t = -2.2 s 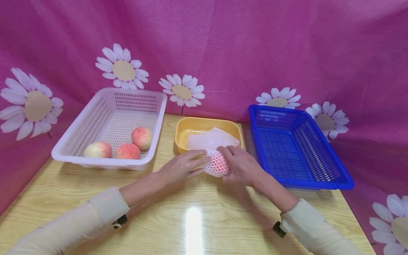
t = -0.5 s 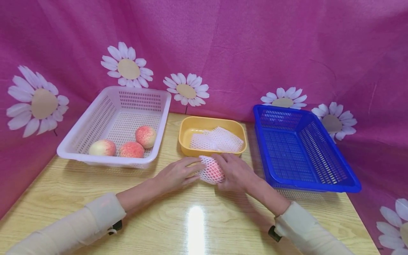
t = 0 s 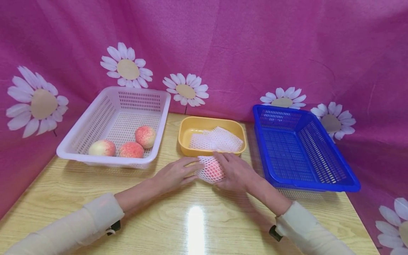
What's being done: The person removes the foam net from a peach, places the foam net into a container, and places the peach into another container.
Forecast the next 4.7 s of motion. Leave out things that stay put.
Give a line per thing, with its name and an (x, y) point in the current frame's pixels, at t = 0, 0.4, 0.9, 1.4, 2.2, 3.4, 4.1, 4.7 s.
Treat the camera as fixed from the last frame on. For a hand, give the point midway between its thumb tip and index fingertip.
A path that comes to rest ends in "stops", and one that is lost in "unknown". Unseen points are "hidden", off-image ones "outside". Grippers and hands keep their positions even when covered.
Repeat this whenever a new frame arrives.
left hand: (204, 170) (202, 170) (198, 171) (193, 171) (184, 173) (174, 178) (174, 177) (182, 177)
right hand: (216, 167) (218, 166) (223, 168) (227, 170) (235, 174) (245, 179) (244, 179) (239, 178)

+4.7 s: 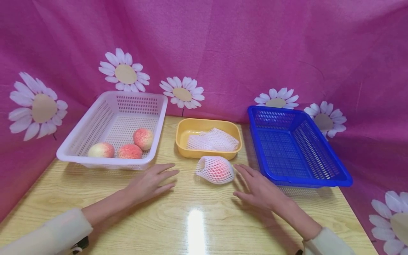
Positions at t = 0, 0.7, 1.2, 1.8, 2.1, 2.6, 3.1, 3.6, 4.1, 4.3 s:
red-pink peach: (217, 170) (217, 170) (217, 170) (216, 170) (213, 170) (214, 169) (217, 163) (218, 154) (217, 152) (215, 153)
white foam net: (215, 170) (215, 170) (215, 170) (213, 170) (210, 170) (211, 169) (214, 162) (215, 153) stops
left hand: (180, 177) (193, 175) (199, 174) (203, 174) (203, 174) (204, 171) (205, 165) (206, 155) stops
right hand: (235, 176) (229, 173) (224, 170) (217, 168) (214, 169) (216, 167) (219, 161) (221, 153) stops

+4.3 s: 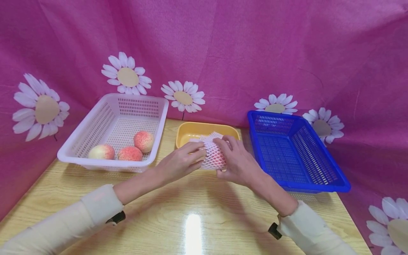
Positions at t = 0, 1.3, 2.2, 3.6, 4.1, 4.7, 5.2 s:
red-pink peach: (215, 156) (208, 160) (200, 155) (189, 146) (187, 146) (184, 145) (179, 143)
white foam net: (213, 155) (205, 159) (207, 155) (212, 134) (214, 139) (211, 142) (210, 143)
left hand: (207, 157) (206, 164) (201, 158) (192, 149) (190, 149) (187, 148) (182, 146)
right hand: (219, 154) (212, 157) (212, 152) (225, 131) (227, 137) (220, 146) (215, 145)

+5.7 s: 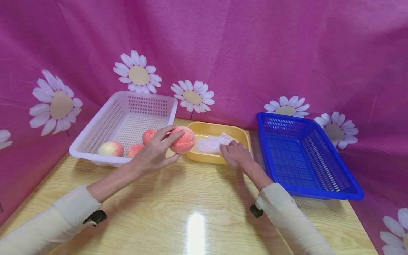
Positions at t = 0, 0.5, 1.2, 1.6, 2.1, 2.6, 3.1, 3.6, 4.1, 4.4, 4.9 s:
red-pink peach: (182, 140) (172, 135) (159, 129) (155, 129) (151, 128) (146, 127) (140, 126) (137, 126) stops
white foam net: (217, 144) (217, 144) (218, 143) (222, 144) (228, 145) stops
left hand: (186, 143) (176, 138) (164, 133) (161, 133) (156, 132) (151, 130) (147, 128) (144, 128) stops
right hand: (223, 146) (224, 147) (221, 135) (208, 134) (193, 138) (180, 143) (169, 145) (164, 146) (161, 148) stops

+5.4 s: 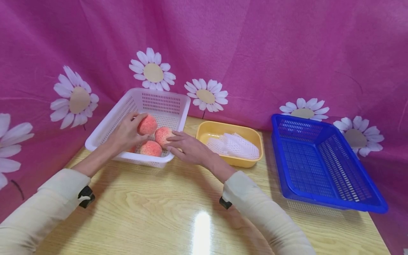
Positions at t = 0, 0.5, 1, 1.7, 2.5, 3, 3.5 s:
red-pink peach: (147, 125) (146, 128) (145, 129) (144, 132) (145, 133) stops

